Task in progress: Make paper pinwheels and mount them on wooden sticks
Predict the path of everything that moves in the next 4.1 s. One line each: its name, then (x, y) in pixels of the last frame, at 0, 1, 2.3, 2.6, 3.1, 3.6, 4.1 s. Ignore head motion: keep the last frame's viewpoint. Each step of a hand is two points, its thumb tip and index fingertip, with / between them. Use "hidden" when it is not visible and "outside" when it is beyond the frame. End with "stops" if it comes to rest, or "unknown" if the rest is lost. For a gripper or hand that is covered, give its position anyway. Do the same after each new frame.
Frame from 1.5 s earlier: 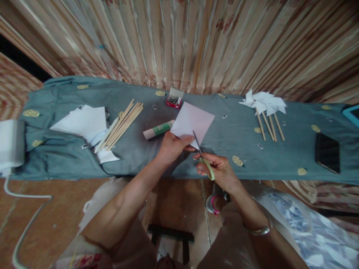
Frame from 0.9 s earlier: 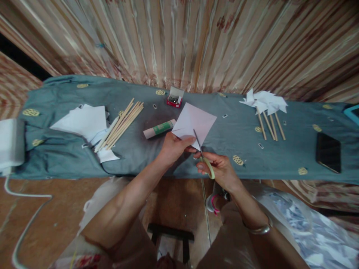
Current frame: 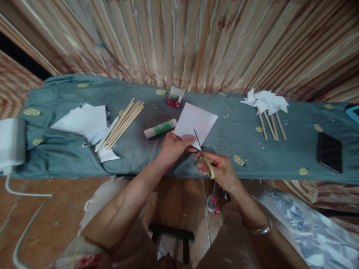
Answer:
white paper square: (195, 126) (211, 144) (219, 138) (218, 134) (189, 123) (179, 118) (181, 120)
green-handled scissors: (204, 157) (240, 133) (247, 131) (242, 133) (215, 138) (201, 158) (200, 158)
left hand: (198, 139)/(195, 136) (197, 150)/(197, 148) (196, 143)/(196, 148) (203, 145)/(200, 146) (181, 121)/(185, 121) (170, 119)/(177, 119) (171, 121)/(179, 121)
right hand: (194, 165)/(195, 159) (228, 137)/(224, 133) (230, 132)/(236, 129) (226, 132)/(233, 131) (208, 138)/(203, 141) (197, 166)/(189, 161) (196, 165)/(189, 162)

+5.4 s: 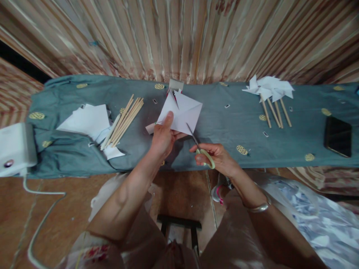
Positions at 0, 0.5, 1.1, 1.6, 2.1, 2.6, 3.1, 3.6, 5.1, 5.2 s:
white paper square: (181, 113) (183, 115) (185, 116) (185, 117) (183, 116) (178, 112) (194, 128) (205, 129) (184, 109) (185, 110)
green-handled scissors: (200, 149) (200, 148) (200, 148) (200, 147) (199, 147) (205, 151) (237, 131) (231, 127) (203, 153) (203, 153)
left hand: (171, 114)/(178, 113) (174, 116)/(181, 116) (176, 117)/(182, 117) (179, 116)/(182, 119) (179, 115)/(181, 118) (169, 114)/(175, 111) (189, 122)/(188, 123) (196, 120)/(202, 125) (188, 119)/(185, 117) (189, 119)/(185, 118)
right hand: (194, 158)/(192, 153) (192, 159)/(192, 153) (191, 158)/(192, 153) (190, 158)/(193, 152) (190, 158)/(193, 153) (200, 160)/(196, 159) (225, 136)/(221, 132) (216, 136)/(219, 129) (193, 160)/(193, 159) (193, 160)/(193, 159)

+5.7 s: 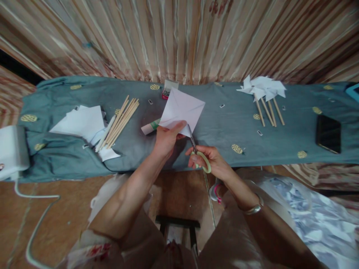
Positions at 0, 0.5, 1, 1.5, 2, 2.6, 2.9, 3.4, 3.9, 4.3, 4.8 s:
left hand: (188, 121)/(182, 122) (187, 122)/(182, 122) (187, 122)/(183, 121) (186, 122)/(182, 121) (187, 125)/(183, 123) (187, 126)/(185, 125) stops

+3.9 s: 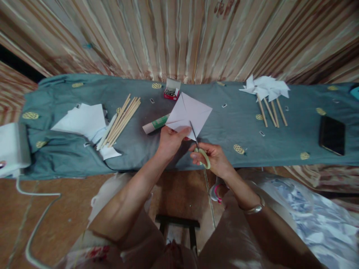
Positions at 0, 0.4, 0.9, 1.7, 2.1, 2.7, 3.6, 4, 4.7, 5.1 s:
white paper square: (188, 116) (188, 116) (187, 114) (193, 131) (197, 139) (193, 134) (191, 139) stops
green-handled scissors: (199, 147) (199, 147) (198, 147) (225, 136) (232, 139) stops
green and white glue tube: (159, 123) (159, 123) (159, 123) (159, 123) (159, 123) (159, 123) (159, 123) (157, 121) (168, 116) (198, 109)
white glue cap: (148, 129) (148, 129) (148, 129) (148, 129) (148, 129) (148, 129) (148, 129) (147, 128) (160, 133) (160, 132)
left hand: (193, 128)/(188, 127) (193, 128)/(188, 127) (192, 127)/(188, 127) (191, 140)/(189, 137) (186, 139)/(188, 126) (198, 158)/(197, 140) (186, 182)/(187, 158) (153, 137)/(150, 121) (166, 128)/(168, 133) (165, 136)/(167, 128)
right hand: (189, 156)/(191, 153) (189, 156)/(191, 153) (187, 156)/(190, 154) (227, 144)/(230, 133) (225, 137)/(221, 130) (199, 140)/(193, 133) (201, 136)/(198, 127) (202, 130)/(198, 122) (172, 124)/(171, 123) (200, 106)/(197, 113)

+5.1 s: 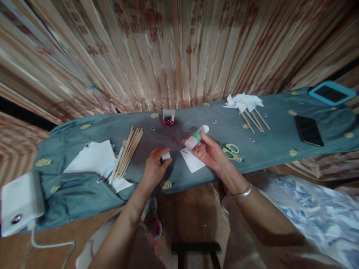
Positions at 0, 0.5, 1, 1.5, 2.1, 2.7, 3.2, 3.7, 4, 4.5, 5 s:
green and white glue tube: (197, 137) (219, 138) (211, 143) (208, 141) (205, 140) (203, 142) (203, 144) (204, 146) (206, 146) (209, 146) (216, 143)
left hand: (171, 158)/(172, 151) (202, 175)/(201, 157) (204, 178)/(202, 160) (203, 182)/(201, 162) stops
right hand: (197, 130)/(195, 135) (211, 140)/(211, 138) (201, 150)/(206, 144) (198, 150)/(202, 146) (195, 151)/(201, 147) (194, 152)/(199, 148) (194, 155)/(199, 149) (196, 157)/(199, 150) (197, 157)/(200, 151) (199, 157)/(203, 152) (206, 148)/(209, 147)

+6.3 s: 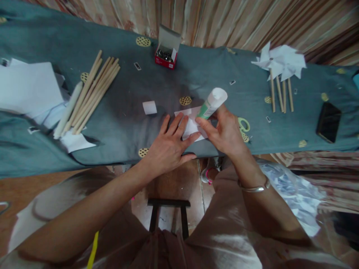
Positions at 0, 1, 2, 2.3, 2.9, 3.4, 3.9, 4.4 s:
green and white glue tube: (210, 105) (214, 110) (211, 114) (210, 115) (207, 111) (209, 106) (214, 106) (215, 109)
right hand: (196, 119)/(202, 111) (199, 123)/(205, 117) (196, 127)/(200, 119) (195, 127)/(199, 118) (192, 124)/(197, 115) (194, 119)/(200, 113) (198, 119)/(204, 112) (199, 122)/(205, 117)

